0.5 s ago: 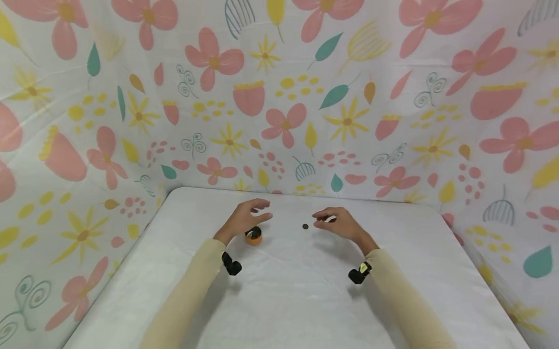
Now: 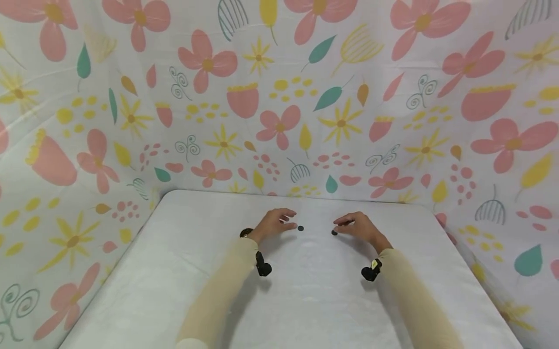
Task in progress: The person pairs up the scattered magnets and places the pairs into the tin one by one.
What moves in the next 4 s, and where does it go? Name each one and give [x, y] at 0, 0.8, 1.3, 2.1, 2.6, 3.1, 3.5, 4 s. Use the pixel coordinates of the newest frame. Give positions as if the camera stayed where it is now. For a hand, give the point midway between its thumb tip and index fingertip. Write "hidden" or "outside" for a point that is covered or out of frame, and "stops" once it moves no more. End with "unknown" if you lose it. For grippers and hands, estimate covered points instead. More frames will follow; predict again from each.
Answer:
small black disc magnet: [300, 228] [302, 228] [305, 231] [313, 234] stops
small black disc magnet: [335, 233] [333, 232] [327, 230] [317, 235] [318, 236] [318, 237] [318, 237] hidden
left hand: [304, 220] [310, 228] [315, 232] [322, 233] [322, 234] [314, 228] [277, 223] [257, 232]
right hand: [343, 226] [345, 233] [339, 232] [328, 236] [328, 237] [330, 230] [322, 230] [320, 233]

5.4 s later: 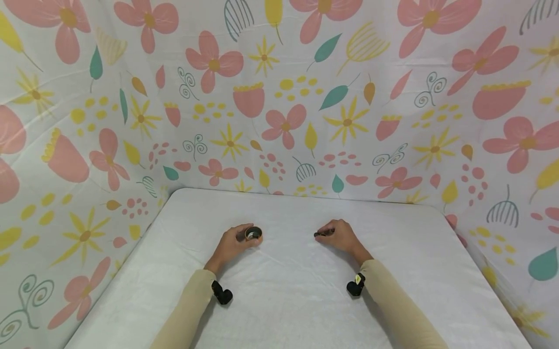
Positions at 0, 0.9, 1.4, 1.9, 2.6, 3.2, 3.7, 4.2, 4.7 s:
small black disc magnet: [315, 235] [318, 234] [318, 234] [314, 234] [282, 225] [258, 228] hidden hidden hidden
small black disc magnet: [320, 235] [322, 233] [321, 234] [318, 233] [285, 224] [262, 227] hidden hidden hidden
right hand: [326, 236] [329, 236] [329, 236] [324, 235] [291, 228] [269, 229] [265, 232] [273, 232] [318, 231]

